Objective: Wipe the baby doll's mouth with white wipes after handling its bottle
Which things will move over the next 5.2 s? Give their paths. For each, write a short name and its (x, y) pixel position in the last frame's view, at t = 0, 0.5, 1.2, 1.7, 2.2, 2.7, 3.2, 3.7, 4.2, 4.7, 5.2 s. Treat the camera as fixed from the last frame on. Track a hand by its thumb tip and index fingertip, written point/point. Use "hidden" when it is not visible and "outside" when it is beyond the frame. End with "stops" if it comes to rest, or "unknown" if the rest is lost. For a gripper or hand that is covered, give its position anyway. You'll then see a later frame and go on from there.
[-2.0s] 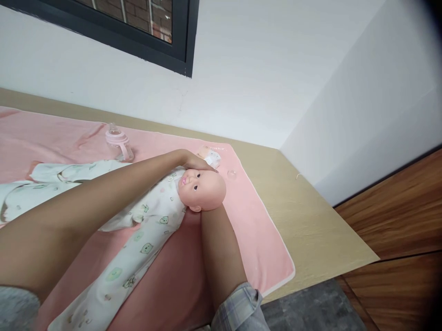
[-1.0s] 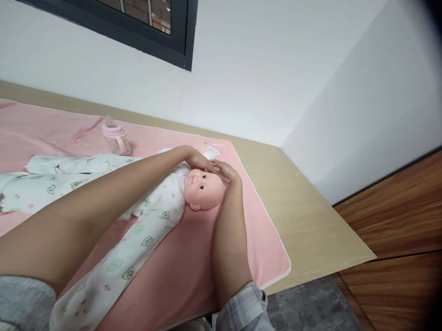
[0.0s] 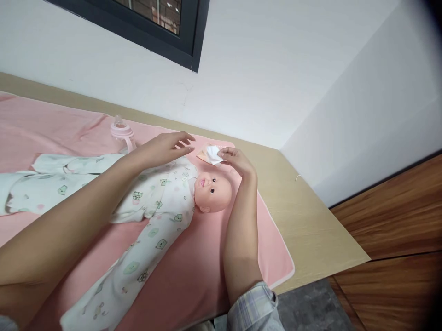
folded white wipe: (213, 154) (168, 158) (176, 180) (179, 181) (179, 178) (182, 175) (184, 174) (187, 179) (187, 177) (181, 183) (180, 181)
left hand: (195, 149)/(194, 143) (194, 162)/(197, 153) (195, 181)/(196, 180) (198, 184)/(198, 183) (196, 179)/(197, 180) (199, 176)/(199, 176) (202, 174)/(201, 174) (204, 180)/(207, 181) (205, 176)/(205, 176) (198, 184)/(201, 185) (196, 182)/(197, 183)
right hand: (219, 155)/(218, 155) (188, 162)/(184, 157) (214, 156)/(211, 155) (211, 166)/(211, 167) (213, 167)/(212, 168) (212, 172)/(211, 171) (214, 169)/(211, 169) stops

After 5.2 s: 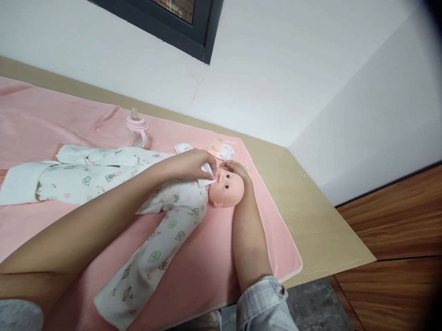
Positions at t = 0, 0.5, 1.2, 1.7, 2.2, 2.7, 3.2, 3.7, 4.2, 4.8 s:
left hand: (211, 177)/(212, 178) (213, 171)/(215, 172) (217, 169)/(218, 170) (219, 175)/(221, 176) (219, 170)/(219, 170) (214, 169)/(216, 170) (213, 180)/(215, 182) (212, 172)/(213, 173) (216, 168)/(218, 167) (219, 173)/(220, 175)

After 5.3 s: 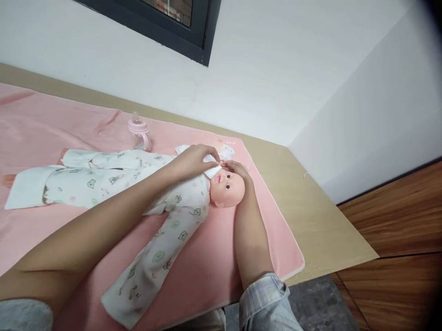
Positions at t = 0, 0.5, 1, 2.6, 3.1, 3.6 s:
folded white wipe: (211, 166) (205, 155) (218, 142) (219, 156) stops
baby bottle with pink handles: (139, 132) (139, 132) (139, 132) (138, 132) (149, 127) (162, 121)
clear plastic bottle cap: hidden hidden (243, 167) hidden hidden (253, 128)
left hand: (217, 163)/(218, 163) (206, 151)/(212, 145) (200, 147)/(204, 139) (148, 139)/(135, 120) unknown
right hand: (225, 161)/(225, 164) (219, 152)/(214, 156) (232, 144)/(228, 146) unknown

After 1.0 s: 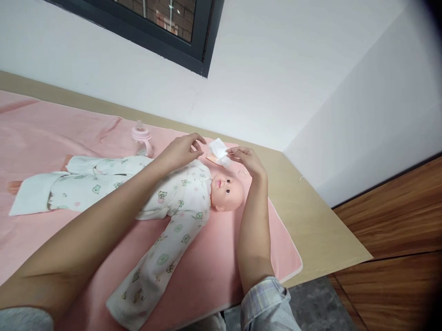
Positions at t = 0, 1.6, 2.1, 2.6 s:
folded white wipe: (218, 148) (218, 162) stops
baby bottle with pink handles: (142, 140) (140, 138) (152, 134) (165, 129)
clear plastic bottle cap: (242, 172) hidden hidden (251, 136)
left hand: (201, 153)/(205, 146) (150, 145)/(138, 127) unknown

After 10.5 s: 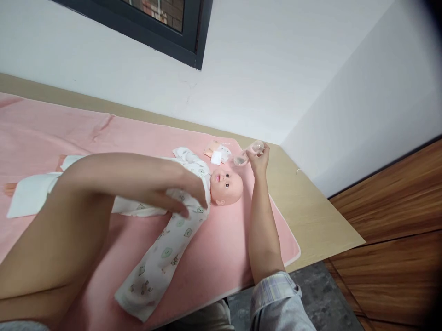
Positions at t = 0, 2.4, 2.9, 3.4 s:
baby bottle with pink handles: (249, 154) (136, 135) stops
left hand: (202, 193)/(202, 178) (144, 147)/(125, 128) unknown
right hand: (248, 152)/(259, 143) (236, 172)/(246, 162) (237, 170)/(246, 162) (238, 166)/(246, 161)

